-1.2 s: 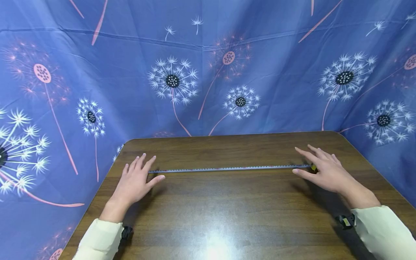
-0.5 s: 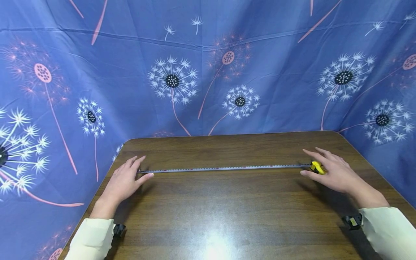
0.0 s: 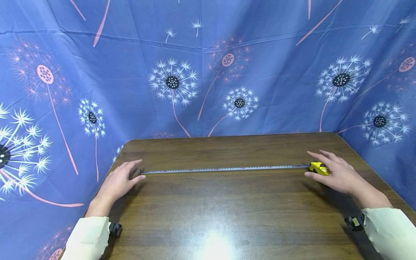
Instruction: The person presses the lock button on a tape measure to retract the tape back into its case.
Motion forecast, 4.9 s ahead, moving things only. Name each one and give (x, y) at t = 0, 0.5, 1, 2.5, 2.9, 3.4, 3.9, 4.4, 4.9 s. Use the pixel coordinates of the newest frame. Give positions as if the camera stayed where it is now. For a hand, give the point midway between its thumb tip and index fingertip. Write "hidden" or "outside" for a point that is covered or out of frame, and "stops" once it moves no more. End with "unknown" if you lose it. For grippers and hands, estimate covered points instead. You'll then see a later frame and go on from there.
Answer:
yellow tape measure: (319, 169) (319, 169) (323, 171) (323, 170) (322, 170) (323, 170) (325, 169) (329, 166) (335, 164)
left hand: (145, 169) (144, 170) (144, 171) (145, 173) (144, 172) (144, 172) (144, 170) (141, 166) (140, 161)
right hand: (313, 163) (318, 166) (321, 171) (323, 171) (322, 171) (322, 171) (325, 169) (329, 165) (335, 162)

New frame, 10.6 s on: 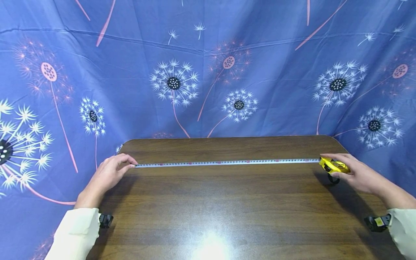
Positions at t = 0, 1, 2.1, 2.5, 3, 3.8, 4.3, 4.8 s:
yellow tape measure: (334, 166) (329, 167) (325, 168) (323, 169) (321, 169) (317, 169) (314, 169) (312, 169)
left hand: (137, 166) (140, 166) (141, 166) (142, 166) (143, 166) (144, 166) stops
right hand: (334, 165) (329, 167) (325, 168) (324, 169) (322, 169) (317, 169) (314, 169) (312, 169)

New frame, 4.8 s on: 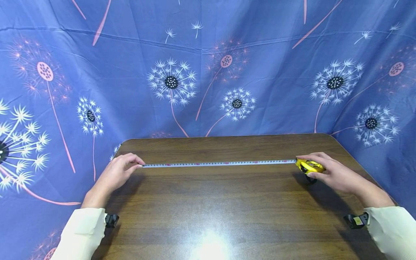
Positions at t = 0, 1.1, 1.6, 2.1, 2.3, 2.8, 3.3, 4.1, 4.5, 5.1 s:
yellow tape measure: (309, 167) (304, 166) (301, 166) (298, 167) (297, 167) (295, 168) (293, 169) (291, 170) stops
left hand: (144, 167) (144, 166) (146, 166) (148, 167) (148, 168) (149, 168) (150, 168) stops
right hand: (309, 167) (303, 165) (299, 166) (297, 167) (295, 167) (294, 168) (292, 169) (290, 169) stops

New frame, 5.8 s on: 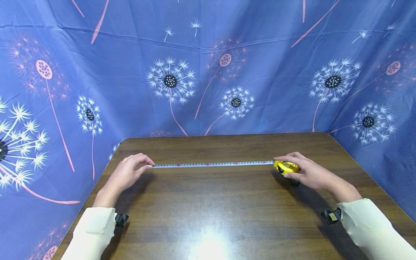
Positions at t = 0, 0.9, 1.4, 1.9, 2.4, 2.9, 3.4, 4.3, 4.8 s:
yellow tape measure: (286, 168) (283, 167) (282, 167) (280, 167) (279, 167) (277, 167) (276, 167) (272, 166) (271, 166)
left hand: (154, 167) (156, 169) (157, 169) (159, 168) (160, 168) (160, 167) (162, 166) (166, 166) (167, 166)
right hand: (286, 168) (283, 167) (281, 167) (280, 167) (278, 167) (276, 167) (275, 166) (271, 165) (270, 165)

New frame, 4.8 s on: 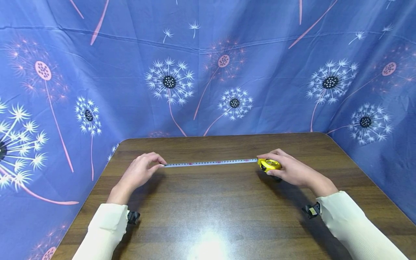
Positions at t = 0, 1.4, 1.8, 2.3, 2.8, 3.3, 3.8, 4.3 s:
yellow tape measure: (269, 165) (263, 164) (263, 165) (262, 166) (261, 166) (260, 166) (258, 166) (255, 166)
right hand: (268, 165) (263, 164) (262, 165) (262, 165) (260, 166) (259, 167) (257, 167) (253, 167)

